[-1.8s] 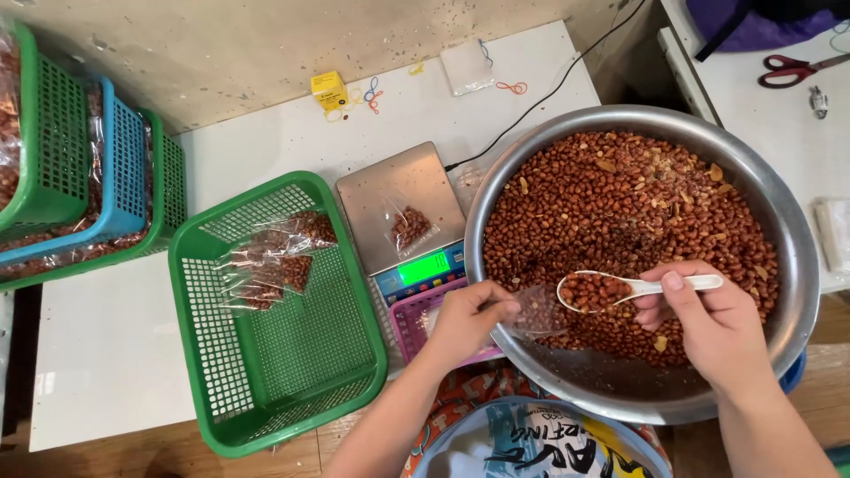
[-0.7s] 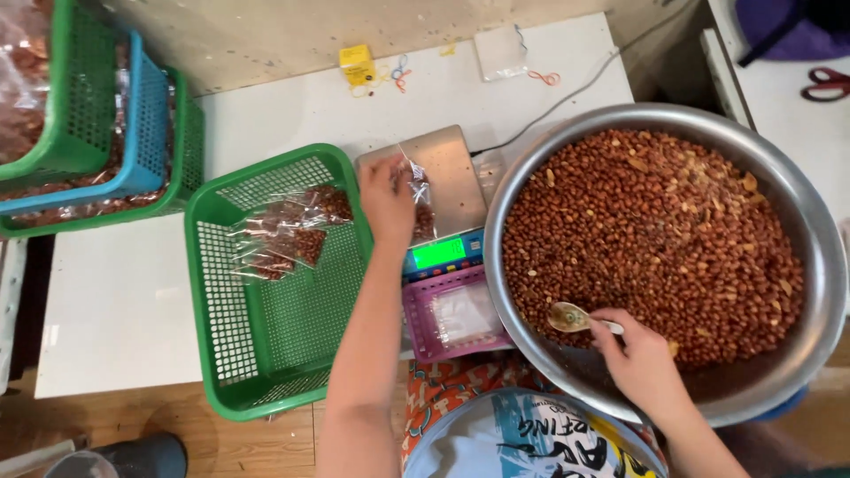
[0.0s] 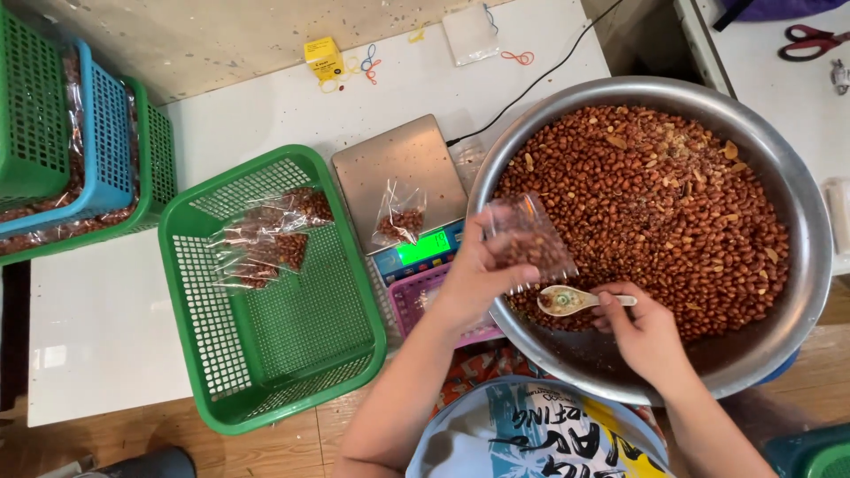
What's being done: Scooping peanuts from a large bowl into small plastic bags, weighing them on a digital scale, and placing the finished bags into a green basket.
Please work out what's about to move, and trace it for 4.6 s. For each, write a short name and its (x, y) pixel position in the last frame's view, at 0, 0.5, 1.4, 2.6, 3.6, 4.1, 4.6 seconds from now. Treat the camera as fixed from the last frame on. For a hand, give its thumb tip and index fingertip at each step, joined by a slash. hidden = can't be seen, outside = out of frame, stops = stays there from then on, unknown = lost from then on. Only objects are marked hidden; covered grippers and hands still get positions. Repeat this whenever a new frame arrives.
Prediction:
white plastic spoon: (582, 300) (656, 280) (628, 291) (582, 294) (619, 283) (651, 284) (616, 296)
small clear peanut bag: (529, 242) (574, 298) (384, 212) stops
small clear peanut bag: (400, 218) (400, 218) (296, 196) hidden hidden hidden hidden
small clear peanut bag: hidden hidden hidden hidden (518, 300) (540, 305) (581, 309)
left hand: (538, 276)/(505, 211) (569, 330)/(572, 263) (301, 200)/(307, 190) (459, 316)/(448, 290) (493, 293)/(499, 297) (529, 302)/(519, 305) (594, 328)/(598, 286)
right hand: (607, 294)/(596, 292) (686, 311)/(672, 301) (652, 304)/(646, 293) (574, 278)/(581, 283) (661, 275)/(640, 276) (706, 274)/(680, 279) (642, 332)/(619, 310)

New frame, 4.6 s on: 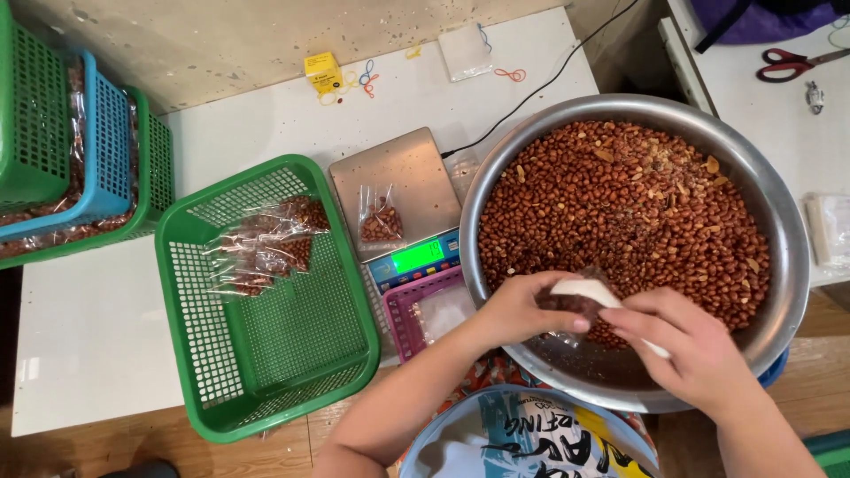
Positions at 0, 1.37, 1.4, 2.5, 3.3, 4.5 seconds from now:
white plastic spoon: (604, 299) (618, 293) (621, 298) (583, 291) (603, 284) (585, 309)
small clear peanut bag: (380, 218) (279, 238) (278, 239) hidden hidden hidden
small clear peanut bag: (571, 312) (396, 226) (396, 226) (396, 226) (396, 226) (367, 183)
small clear peanut bag: hidden hidden hidden hidden (519, 308) (407, 226)
left hand: (583, 329)/(587, 289) (306, 243)/(279, 237) (309, 240)/(278, 237) (427, 309)/(435, 297) (502, 310)/(503, 309) (363, 191)/(338, 156)
right hand: (629, 334)/(607, 312) (642, 292)/(641, 289) (641, 291)/(640, 291) (615, 280)/(596, 286) (645, 277)/(623, 277) (604, 317)/(592, 306)

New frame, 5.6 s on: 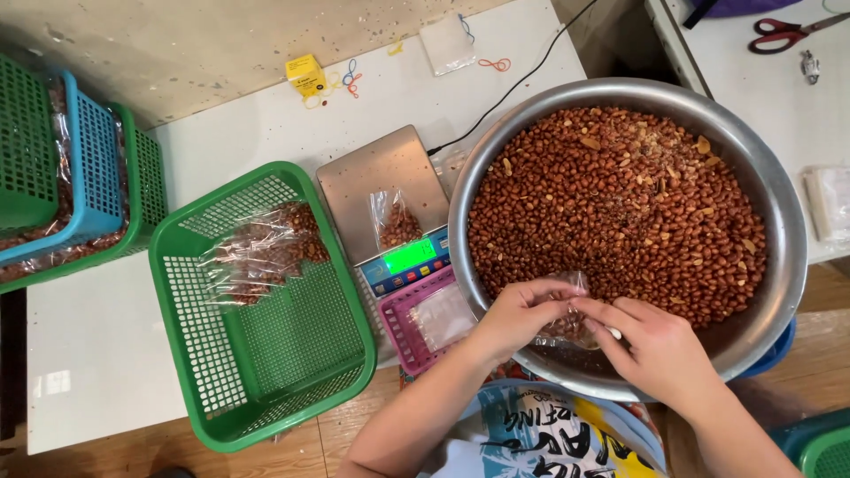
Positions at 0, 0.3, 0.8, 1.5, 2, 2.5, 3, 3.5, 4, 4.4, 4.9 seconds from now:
white plastic spoon: (600, 331) (608, 334) (640, 320) (627, 319) (621, 294) (626, 299) (615, 301) (609, 310) (634, 319) (658, 307) (621, 303)
small clear peanut bag: (566, 316) (567, 326) (479, 271) (393, 224) stops
small clear peanut bag: (396, 222) (396, 222) (396, 222) (278, 263) (290, 259) (297, 260) (300, 253) (300, 253) hidden hidden hidden
left hand: (571, 305)/(585, 291) (566, 292)/(576, 316) (491, 247)/(500, 245) (258, 270)/(269, 259) (276, 257)/(286, 255) (270, 259)/(254, 262) (257, 258)/(247, 234) (315, 269)/(318, 245) (375, 277)/(371, 264) (486, 284)/(487, 290) (478, 336)/(476, 329)
right hand: (591, 326)/(574, 302) (597, 332)/(578, 298) (644, 313)/(638, 272) (621, 303)/(624, 279) (612, 292)/(626, 294) (621, 297)/(632, 301) (610, 303)/(617, 301) (619, 313)/(618, 303) (631, 312)/(645, 323) (658, 295)/(668, 304) (620, 304)/(606, 303)

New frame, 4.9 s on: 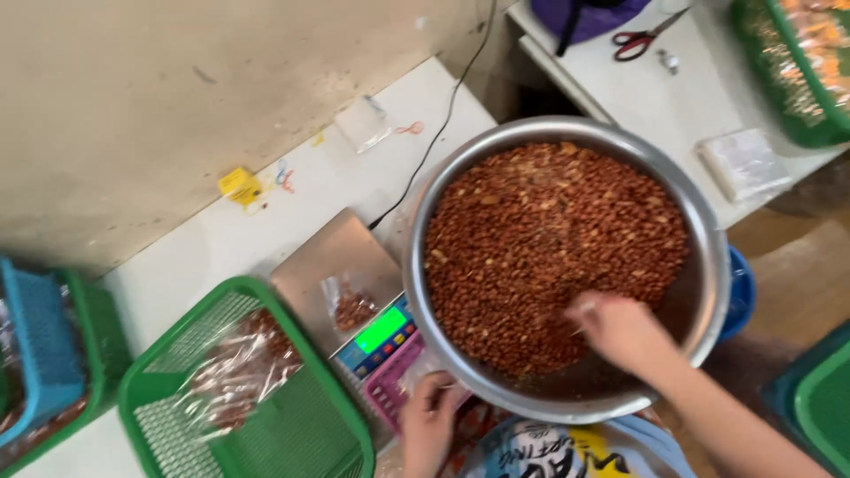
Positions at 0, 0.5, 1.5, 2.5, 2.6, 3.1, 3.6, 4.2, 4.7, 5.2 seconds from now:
white plastic spoon: (579, 313) (538, 314) (570, 298) (578, 305) (579, 307) (599, 259) (578, 289) (541, 316) (549, 303) (562, 294)
small clear peanut bag: (351, 304) (351, 304) (351, 304) (338, 290) (312, 291) (280, 426) (231, 445) stops
small clear peanut bag: hidden hidden (484, 344) (355, 299) (346, 295) stops
small clear peanut bag: hidden hidden hidden hidden hidden hidden hidden hidden (392, 365) (470, 351)
left hand: (459, 388)/(456, 382) (423, 378)/(420, 364) (467, 352)/(470, 353) (331, 281)/(337, 282) (320, 279)/(305, 276) (256, 439)/(263, 419) (240, 437)/(209, 455) (421, 373)/(414, 354) (382, 377)/(384, 367) (472, 354)/(464, 356)
right hand: (578, 316)/(567, 317) (531, 296)/(541, 314) (596, 288)/(579, 289) (601, 309)/(592, 299) (598, 306)/(592, 297) (620, 273)/(605, 249) (577, 278)/(586, 276) (542, 297)/(540, 311) (569, 288)/(554, 294) (591, 275)/(574, 280)

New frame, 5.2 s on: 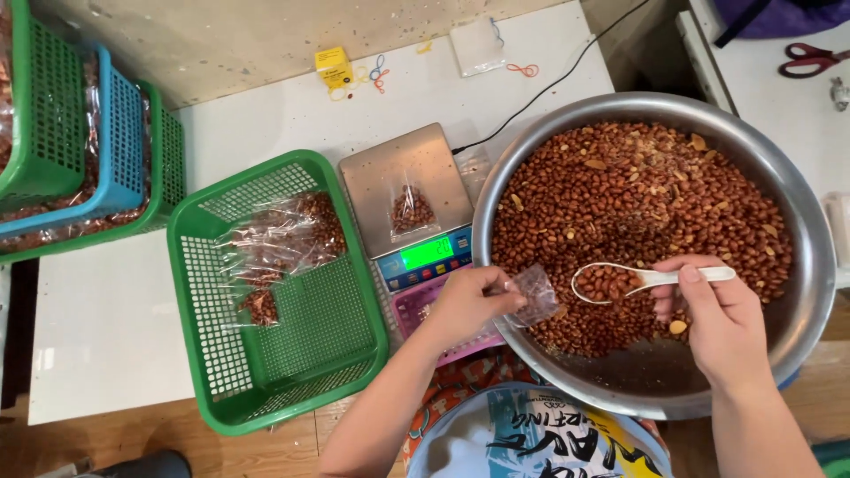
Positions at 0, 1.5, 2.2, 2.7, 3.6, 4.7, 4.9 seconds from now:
white plastic spoon: (641, 279) (603, 306) (609, 345) (621, 346) (622, 332) (609, 315) (619, 320)
small clear peanut bag: (409, 208) (485, 202) (574, 325) (577, 336) (413, 215) stops
small clear peanut bag: (531, 296) (406, 207) (406, 207) (406, 207) (381, 171) (280, 295) (280, 295)
left hand: (525, 302)/(516, 301) (447, 193)/(438, 187) (587, 322)/(593, 290) (589, 303)/(600, 299) (366, 168)/(372, 163) (412, 301)/(415, 286) (467, 318)/(458, 290)
right hand: (685, 270)/(661, 270) (610, 320)/(607, 308) (609, 341)/(589, 318) (621, 342)/(604, 302) (629, 334)/(621, 299) (610, 306)/(620, 317) (618, 300)/(633, 328)

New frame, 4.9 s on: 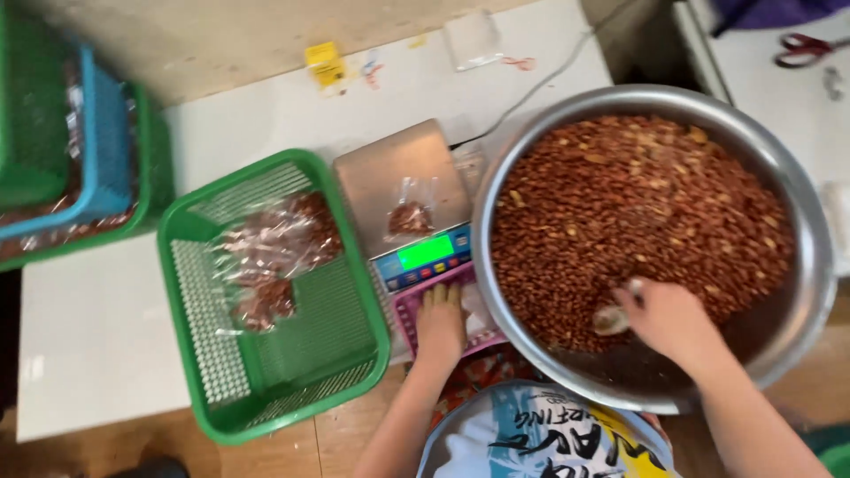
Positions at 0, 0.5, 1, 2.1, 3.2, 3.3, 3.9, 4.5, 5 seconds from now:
white plastic spoon: (619, 311) (605, 278) (634, 284) (675, 283) (669, 293) (673, 287) (645, 294) (597, 290) (614, 284)
small clear peanut bag: (410, 212) (410, 212) (410, 212) (410, 212) (354, 184) (320, 204) (285, 295) stops
small clear peanut bag: hidden hidden (469, 298) (573, 301) (414, 197) stops
small clear plastic bag: hidden hidden hidden hidden hidden hidden hidden (472, 308) (427, 291)
left hand: (466, 314)/(456, 285) (455, 308)/(457, 300) (465, 275)/(484, 281) (577, 302)/(565, 301) (339, 182)/(351, 165) (298, 224)/(315, 195) (290, 281)/(258, 278) (458, 298)/(452, 294) (398, 287)/(412, 292)
right hand: (618, 290)/(634, 318) (624, 262)/(613, 266) (662, 276)/(642, 279) (718, 274)/(696, 277) (698, 300)/(688, 293) (700, 295)/(692, 285) (656, 286)/(660, 287) (601, 272)/(593, 282) (638, 273)/(620, 278)

